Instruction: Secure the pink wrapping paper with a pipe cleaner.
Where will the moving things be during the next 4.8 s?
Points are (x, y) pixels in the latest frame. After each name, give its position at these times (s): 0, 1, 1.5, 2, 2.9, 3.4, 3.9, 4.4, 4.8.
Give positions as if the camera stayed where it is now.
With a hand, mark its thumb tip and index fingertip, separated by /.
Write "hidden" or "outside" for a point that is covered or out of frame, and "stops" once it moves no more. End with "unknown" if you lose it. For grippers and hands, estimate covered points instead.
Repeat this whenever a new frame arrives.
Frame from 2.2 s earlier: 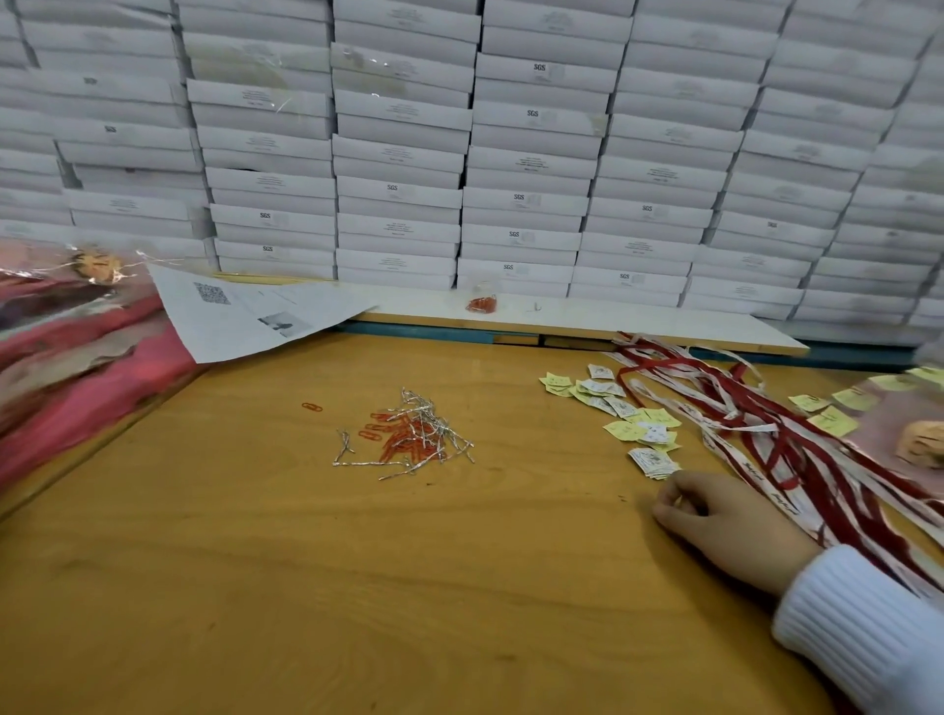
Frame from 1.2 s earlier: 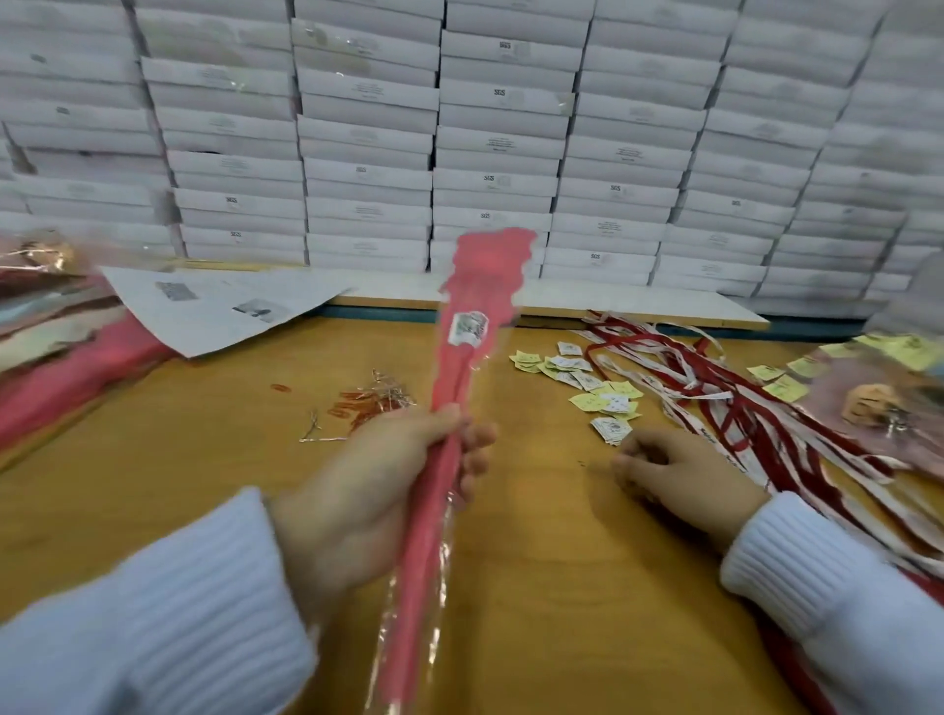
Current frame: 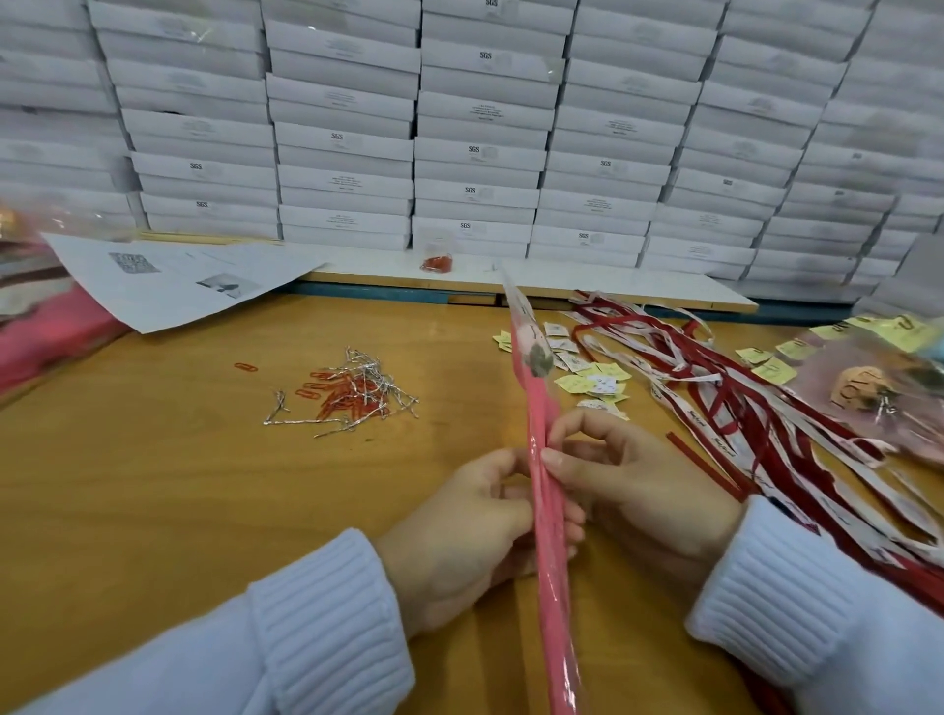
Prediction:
rose in pink wrapping and clear sleeve: (546, 479) (526, 484) (520, 488) (518, 487) (524, 495) stops
left hand: (558, 511)/(576, 474) (517, 493)/(515, 479) (517, 487)/(524, 480) (520, 489)/(521, 482) (516, 495)/(527, 523) (512, 483)/(515, 493) (350, 396)/(352, 393) (366, 410)/(347, 418) (355, 390)/(347, 402)
right hand: (542, 468)/(537, 457) (530, 484)/(516, 486) (522, 489)/(527, 493) (518, 487)/(518, 496) (508, 491)/(509, 511) (505, 506)/(515, 513) (510, 494)/(515, 504) stops

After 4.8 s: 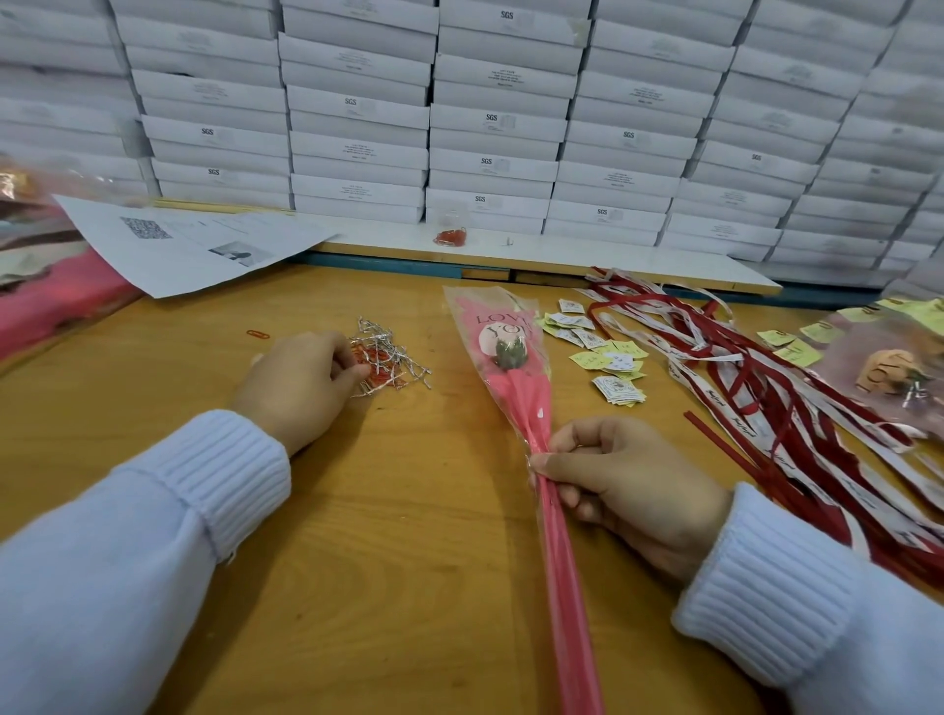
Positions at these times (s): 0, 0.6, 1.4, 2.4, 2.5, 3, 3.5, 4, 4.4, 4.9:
rose in pink wrapping and clear sleeve: (543, 464) (544, 461) (543, 460) (524, 462) (524, 464) (531, 466) (538, 465) (546, 464) (553, 459) (544, 460)
silver pipe cleaner twist tie: hidden hidden (530, 427) hidden hidden (528, 453) (536, 452) (541, 449) (550, 445) (545, 443)
left hand: (368, 359)/(360, 369) (451, 350)/(451, 373) (520, 441)/(529, 422) (544, 449)/(510, 464) (537, 448)/(509, 463) (520, 463)/(525, 462) (526, 460)/(550, 432) (534, 460)/(557, 446) (544, 444)/(570, 454) (539, 448)/(557, 455)
right hand: (522, 463)/(527, 475) (524, 458)/(530, 466) (527, 463)/(531, 456) (514, 460)/(506, 454) (518, 445)/(508, 455) (527, 444)/(524, 454) (538, 455)/(525, 448) (526, 451)/(534, 446) (529, 446)/(549, 450) (526, 427)/(520, 451)

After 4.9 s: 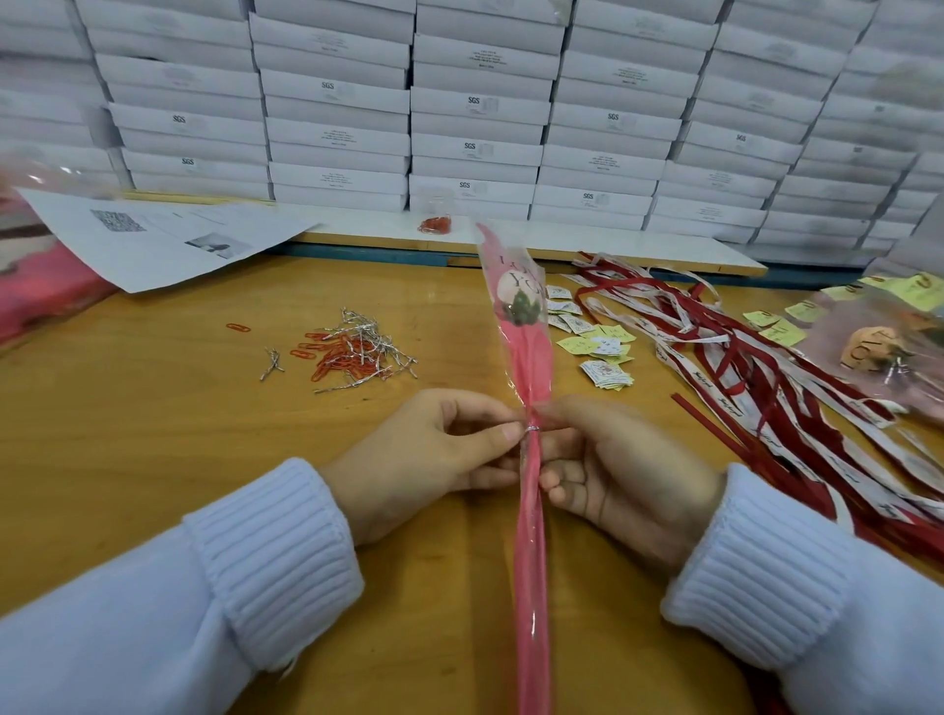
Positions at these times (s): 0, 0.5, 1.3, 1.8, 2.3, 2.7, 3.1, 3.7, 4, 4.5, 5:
rose in pink wrapping and clear sleeve: (531, 445) (531, 445) (540, 434) (535, 431) (541, 428) (542, 427) (538, 424) (542, 420) (545, 418) (543, 418) (534, 416)
silver pipe cleaner twist tie: (531, 427) (512, 428) (521, 414) (515, 415) (517, 413) (521, 409) (524, 404) (528, 399) (529, 399) (530, 399) (508, 409)
left hand: (526, 433)/(543, 440) (518, 431)/(525, 447) (520, 409)/(524, 424) (518, 421)/(516, 434) (501, 431)/(506, 417) (512, 394)/(514, 396) (500, 392)/(502, 407) (513, 397)/(511, 411) (509, 391)/(513, 402) (520, 389)/(520, 419) (527, 415)/(537, 437)
right hand: (513, 413)/(507, 437) (511, 433)/(522, 441) (517, 408)/(519, 401) (520, 410)/(520, 401) (521, 406)/(529, 398) (524, 402)/(533, 401) (520, 401)/(529, 402) (533, 397)/(531, 399) (536, 396)/(533, 397) (530, 393)/(522, 387) (519, 394)/(511, 376)

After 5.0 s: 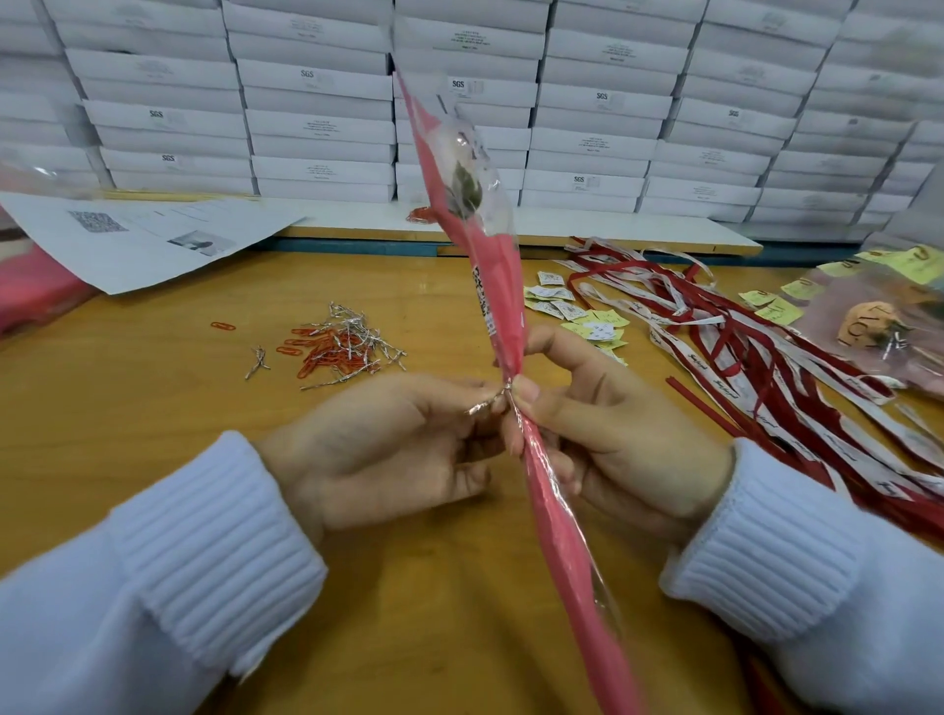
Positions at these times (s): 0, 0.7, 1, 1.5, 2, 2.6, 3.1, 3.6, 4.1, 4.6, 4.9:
rose in pink wrapping and clear sleeve: (519, 405) (528, 409) (525, 411) (531, 408) (523, 412) (520, 411) (522, 410) (521, 407) (524, 410) (526, 428) (516, 431)
silver pipe cleaner twist tie: (493, 400) (509, 386) (509, 397) (511, 387) (509, 402) (512, 397) (513, 393) (514, 386) (513, 394) (521, 422) (513, 419)
left hand: (513, 404)/(522, 427) (509, 389)/(513, 411) (516, 398)/(513, 411) (495, 407)/(502, 383) (498, 406)/(497, 405) (494, 405)/(515, 405) (517, 401)/(533, 401) (524, 403)/(531, 408) (528, 417)/(522, 431) (537, 439)/(550, 471) (535, 441)/(549, 474)
right hand: (502, 384)/(495, 365) (518, 388)/(500, 372) (515, 391)/(498, 372) (522, 385)/(507, 372) (516, 395)/(504, 382) (514, 398)/(505, 378) (506, 391)/(507, 383) (518, 390)/(515, 376) (519, 397)/(517, 383) (509, 413)/(520, 407) (504, 410)/(498, 432)

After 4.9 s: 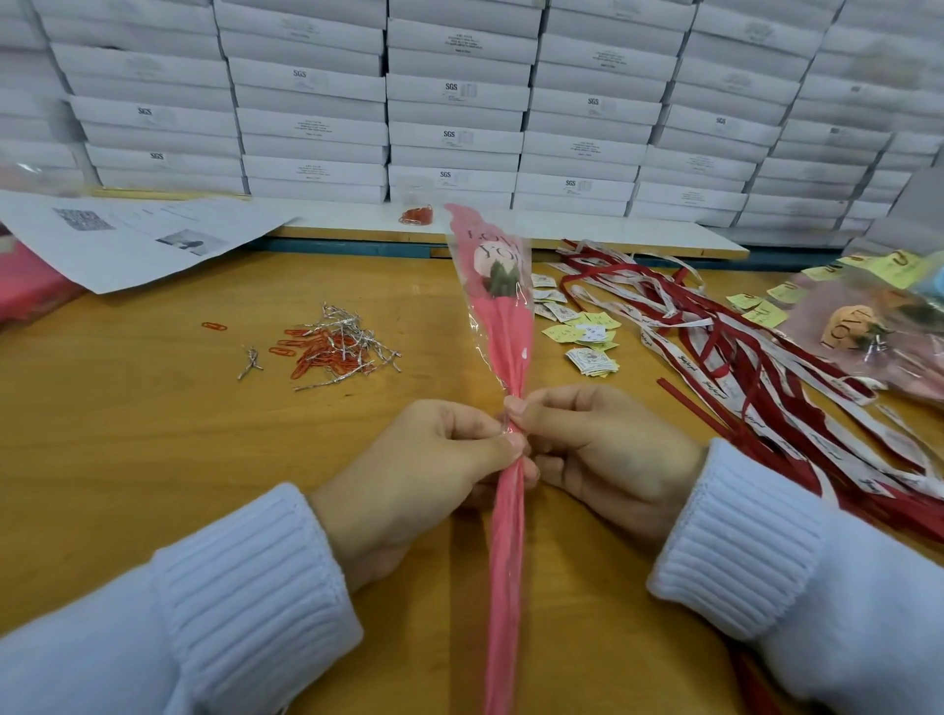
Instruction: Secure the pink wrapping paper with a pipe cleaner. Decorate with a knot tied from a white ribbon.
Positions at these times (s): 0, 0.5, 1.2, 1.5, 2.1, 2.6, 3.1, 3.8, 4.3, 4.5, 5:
rose in pink wrapping and clear sleeve: (512, 431) (511, 432) (488, 440) (497, 444) (512, 453) (511, 452) (533, 442) (546, 453) (538, 464) stops
silver pipe cleaner twist tie: (509, 419) (505, 409) (491, 418) (495, 423) (511, 436) (508, 434) (527, 423) (543, 449) (536, 457) stops
white printed ribbon: hidden hidden hidden hidden hidden (732, 358) (575, 470) (525, 463) (446, 420) (452, 417) (474, 427)
left hand: (531, 441)/(545, 473) (525, 443)/(539, 433) (503, 420)/(517, 443) (512, 435)/(524, 454) (525, 459)/(529, 462) (526, 451)/(532, 460) (550, 444)/(560, 434) (534, 413)/(512, 474) (389, 402)/(378, 416) (409, 391)/(404, 387) (459, 418)/(453, 429)
right hand: (500, 410)/(494, 432) (497, 406)/(497, 441) (691, 379)/(697, 372) (677, 363)/(689, 368) (683, 373)/(689, 375) (721, 305)/(701, 307) (549, 462)/(551, 437) (505, 425)/(528, 403) (527, 390)/(533, 388) (581, 382)/(559, 379) (538, 397)/(546, 397)

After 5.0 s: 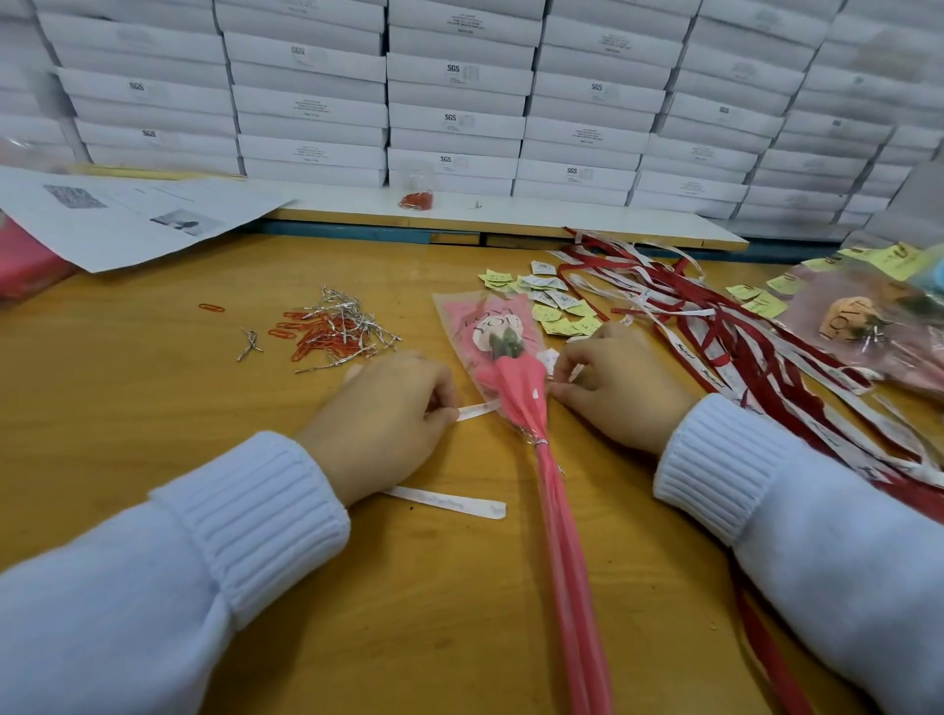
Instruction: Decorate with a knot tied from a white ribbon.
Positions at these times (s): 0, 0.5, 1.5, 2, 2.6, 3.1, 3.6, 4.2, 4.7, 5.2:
rose in pink wrapping and clear sleeve: (541, 448) (541, 448) (541, 448) (503, 451) (497, 454) (500, 451) (504, 454) (509, 459) (495, 461) (521, 458)
silver pipe cleaner twist tie: (540, 442) (540, 442) (540, 442) (504, 439) hidden hidden hidden hidden hidden hidden
white printed ribbon: (476, 411) (485, 401) (504, 419) (496, 435) (521, 410) (508, 416) (507, 408) (515, 423) (514, 406) (505, 383)
left hand: (461, 402)/(457, 412) (439, 387)/(439, 402) (431, 379)/(463, 385) (453, 344)/(474, 352) (521, 418)/(527, 371) (519, 393)/(511, 403) (496, 385)/(499, 401) (520, 393)/(522, 392) (498, 378)/(482, 376) (424, 276)/(471, 359)
right hand: (540, 382)/(547, 382) (626, 294)/(667, 365) (593, 391)/(569, 394) (560, 374)/(545, 377) (497, 398)/(504, 406) (504, 409)/(514, 396) (513, 392)/(512, 402) (529, 354)/(508, 382) (533, 340)/(507, 367) (537, 340)/(526, 366)

